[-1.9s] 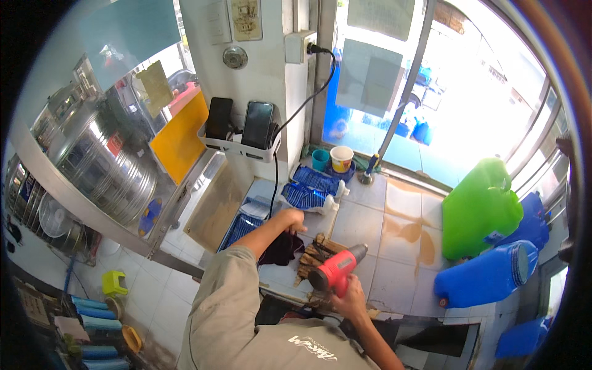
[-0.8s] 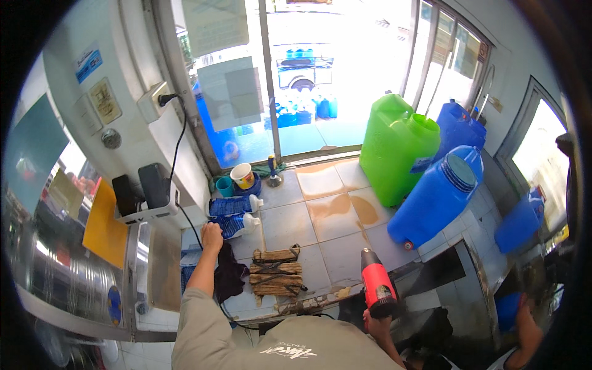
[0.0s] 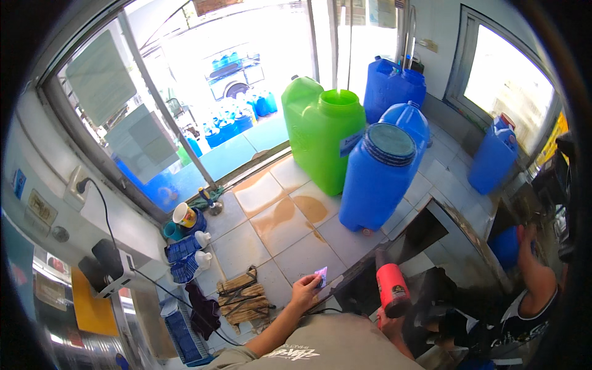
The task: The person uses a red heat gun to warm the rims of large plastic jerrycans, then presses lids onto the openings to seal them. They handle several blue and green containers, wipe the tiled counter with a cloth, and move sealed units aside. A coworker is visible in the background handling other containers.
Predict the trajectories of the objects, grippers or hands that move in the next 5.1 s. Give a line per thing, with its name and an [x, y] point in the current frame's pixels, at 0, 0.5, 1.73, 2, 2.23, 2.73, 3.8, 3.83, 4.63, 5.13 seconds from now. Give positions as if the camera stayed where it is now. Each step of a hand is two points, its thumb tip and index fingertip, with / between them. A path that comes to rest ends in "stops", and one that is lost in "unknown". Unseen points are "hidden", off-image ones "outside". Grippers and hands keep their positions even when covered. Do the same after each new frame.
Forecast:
red heat gun: [392, 285] [427, 277] [427, 263] [429, 267] [429, 265] [416, 266] [345, 288] [333, 294] [234, 305] [234, 305]
small blue plastic seal: [320, 277] [348, 253] [353, 236] [354, 235] hidden hidden hidden hidden hidden hidden
blue jerrycan with gray-green lid: [381, 172] [381, 172] [381, 172] [381, 172] [381, 172] [381, 172] [381, 172] [381, 172] [381, 172] [402, 175]
left hand: [316, 276]/[317, 273] [341, 247]/[342, 253] [364, 233]/[353, 235] [365, 230]/[352, 230] [367, 234]/[361, 227] [358, 232]/[357, 233] [232, 311]/[226, 306] [229, 316]/[222, 310] [207, 320]/[196, 314] [216, 285]/[203, 273]
right hand: [379, 309]/[380, 310] [408, 290]/[405, 295] [411, 281]/[407, 283] [410, 284]/[413, 277] [412, 284]/[415, 276] [406, 283]/[403, 276] [348, 310]/[351, 283] [341, 313]/[341, 286] [341, 199]/[354, 168] [395, 152]/[408, 126]

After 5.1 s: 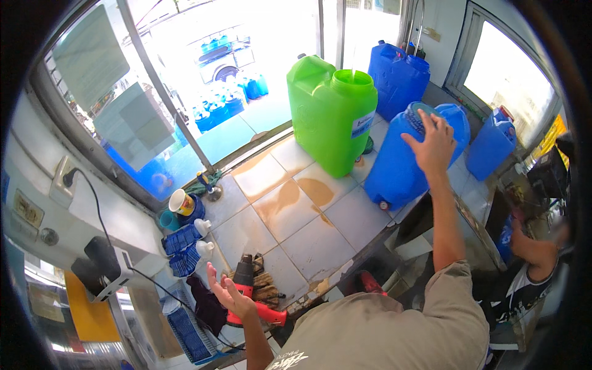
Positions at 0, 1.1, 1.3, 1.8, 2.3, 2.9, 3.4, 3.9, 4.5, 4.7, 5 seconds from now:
blue jerrycan with gray-green lid: [410, 159] [460, 111] stops
dark green round lid: [367, 145] [367, 145] [367, 145] [367, 145] [367, 145] [367, 145] [367, 145] [367, 145] [372, 159] [372, 169] [372, 169]
left hand: [226, 278]/[209, 265] [379, 173]/[363, 169] [380, 170]/[363, 167] [379, 186]/[363, 188] [379, 180]/[369, 177] [377, 182]/[374, 181] [377, 197]/[375, 196] [390, 177]/[385, 165] [386, 174]/[374, 164] [380, 194]/[364, 186] [368, 216]/[347, 220]
right hand: [408, 136]/[422, 111] [466, 92]/[476, 84] [438, 79]/[437, 79] [398, 94]/[400, 95] [414, 98]/[414, 98] [514, 111]/[518, 112] [508, 120]/[511, 120] [494, 110]/[496, 109] [414, 172]/[414, 166] [376, 131]/[376, 129] [355, 120]/[353, 118]

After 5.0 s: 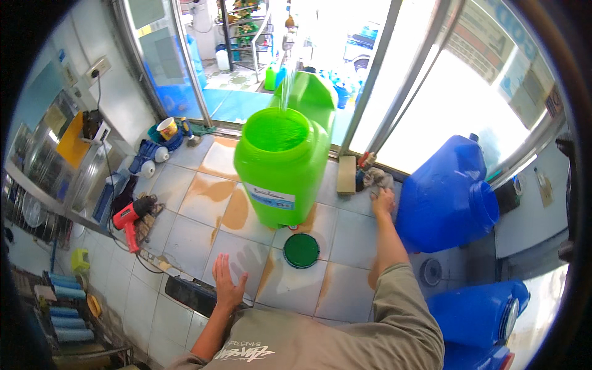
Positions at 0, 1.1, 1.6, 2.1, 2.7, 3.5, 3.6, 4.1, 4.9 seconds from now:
dark green round lid: [302, 251] [302, 251] [302, 251] [302, 251] [302, 251] [302, 251] [302, 251] [303, 251] [233, 245]
beige cloth: [378, 181] [129, 248] [164, 234] [181, 163] [194, 183] [220, 239] [222, 241] [189, 244] [189, 244]
left hand: [246, 274]/[227, 255] [150, 253]/[142, 244] [159, 228]/[151, 220] [157, 243]/[148, 234] [153, 241]/[145, 230] [250, 258]/[248, 240] [245, 257]/[243, 241] [300, 274]/[301, 248] [216, 232]/[241, 227]
right hand: [376, 195]/[379, 192] [199, 291]/[189, 279] [174, 254]/[169, 239] [196, 171]/[196, 159] [213, 199]/[218, 183] [353, 176]/[360, 170] [364, 159]/[373, 153] [360, 158]/[367, 157] [366, 153]/[366, 154]

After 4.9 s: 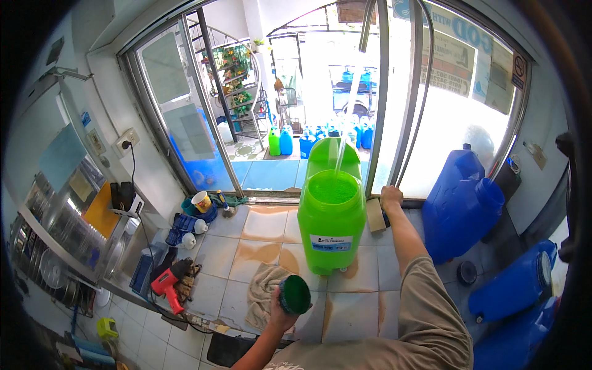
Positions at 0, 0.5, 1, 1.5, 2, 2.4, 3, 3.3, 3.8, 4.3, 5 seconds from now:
dark green round lid: [295, 295] [289, 302] [292, 303] [293, 303] [292, 293] [282, 215] [340, 185] [337, 185] [331, 186] [335, 188] [324, 187]
red valve lever: [390, 195] [391, 198] [392, 201] [393, 201] [393, 212] [390, 213] hidden hidden hidden hidden [391, 215]
left hand: [276, 287]/[297, 280] [267, 296]/[290, 287] [269, 298]/[292, 289] [269, 297]/[293, 288] [271, 289]/[295, 280] [280, 222]/[279, 195] [342, 215]/[351, 169] [358, 209]/[338, 179] [290, 142]/[282, 138] [313, 134]/[306, 143] [315, 154]/[325, 159]
right hand: [386, 193]/[385, 193] [386, 194]/[387, 196] [387, 195]/[388, 198] [386, 196]/[389, 198] [386, 202]/[390, 208] [389, 206]/[389, 211] [376, 158]/[377, 146] [324, 159]/[323, 145] [351, 164]/[354, 145] [346, 153]/[335, 139] [313, 212]/[329, 148]

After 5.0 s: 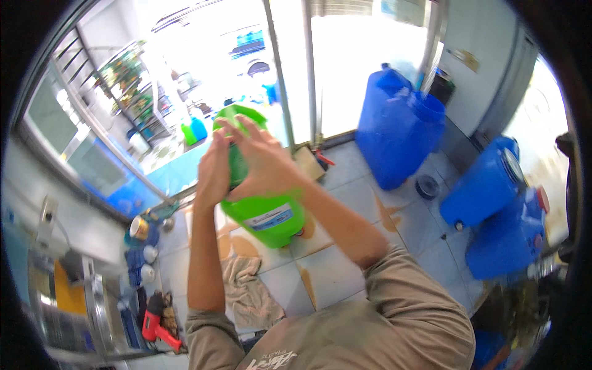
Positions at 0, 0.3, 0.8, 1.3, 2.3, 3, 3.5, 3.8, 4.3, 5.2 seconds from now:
green jerrycan: [261, 190] [261, 190] [250, 191] [199, 181] [160, 166] [144, 164] stops
dark green round lid: [237, 165] [229, 161] [227, 185] [176, 179] hidden hidden hidden hidden hidden hidden
beige cloth: [250, 292] [250, 292] [250, 292] [250, 292] [250, 292] [250, 292] [201, 266] [187, 243] [259, 209] [263, 302]
left hand: [214, 133]/[230, 132] [212, 115]/[228, 122] [209, 135]/[214, 147] [161, 130]/[164, 142] [246, 342]/[221, 339] [241, 337]/[217, 334] [240, 335]/[216, 333] [240, 338]/[215, 335] [240, 338]/[217, 333] [233, 335]/[209, 330]
right hand: [237, 194]/[226, 120] [225, 196]/[225, 128] [262, 250]/[296, 198] [209, 227]/[242, 187] [160, 153]/[168, 142] [215, 277]/[215, 246] [188, 276]/[183, 260] [186, 252]/[179, 239] [239, 223]/[241, 206] [262, 313]/[249, 299]

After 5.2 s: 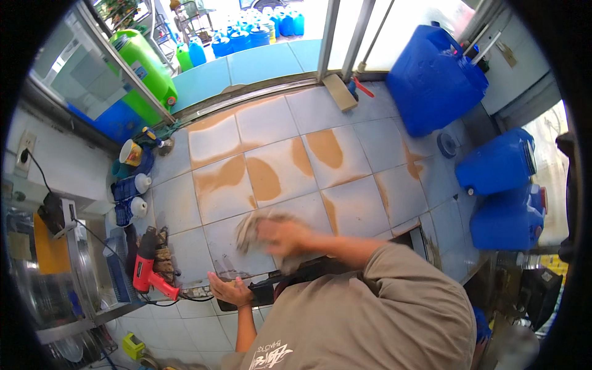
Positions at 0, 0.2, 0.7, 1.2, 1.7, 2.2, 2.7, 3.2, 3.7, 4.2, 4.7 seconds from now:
blue jerrycan with gray-green lid: [496, 164] [496, 164] [496, 164] [496, 164] [496, 164] [496, 164] [487, 170] [327, 153] [311, 144] [318, 137] [326, 125]
beige cloth: [273, 238] [329, 157] [395, 185] [448, 285] [430, 177] [379, 90] [379, 90] [379, 90] [379, 90] hidden hidden
left hand: [238, 277]/[211, 273] [236, 277]/[208, 273] [234, 258]/[209, 248] [285, 225]/[264, 209] [270, 228]/[246, 218] [243, 255]/[221, 252] [237, 231]/[212, 224] [375, 262]/[308, 186] [347, 210]/[253, 130] [347, 207]/[257, 121] [360, 184]/[280, 111]
right hand: [272, 250]/[258, 233] [307, 163]/[314, 142] [392, 185]/[397, 174] [456, 281]/[459, 286] [433, 153]/[437, 141] [514, 108]/[527, 104] [501, 157]/[514, 134] [367, 271]/[344, 166] [351, 219]/[285, 159] [365, 207]/[289, 161] [339, 168]/[320, 104]

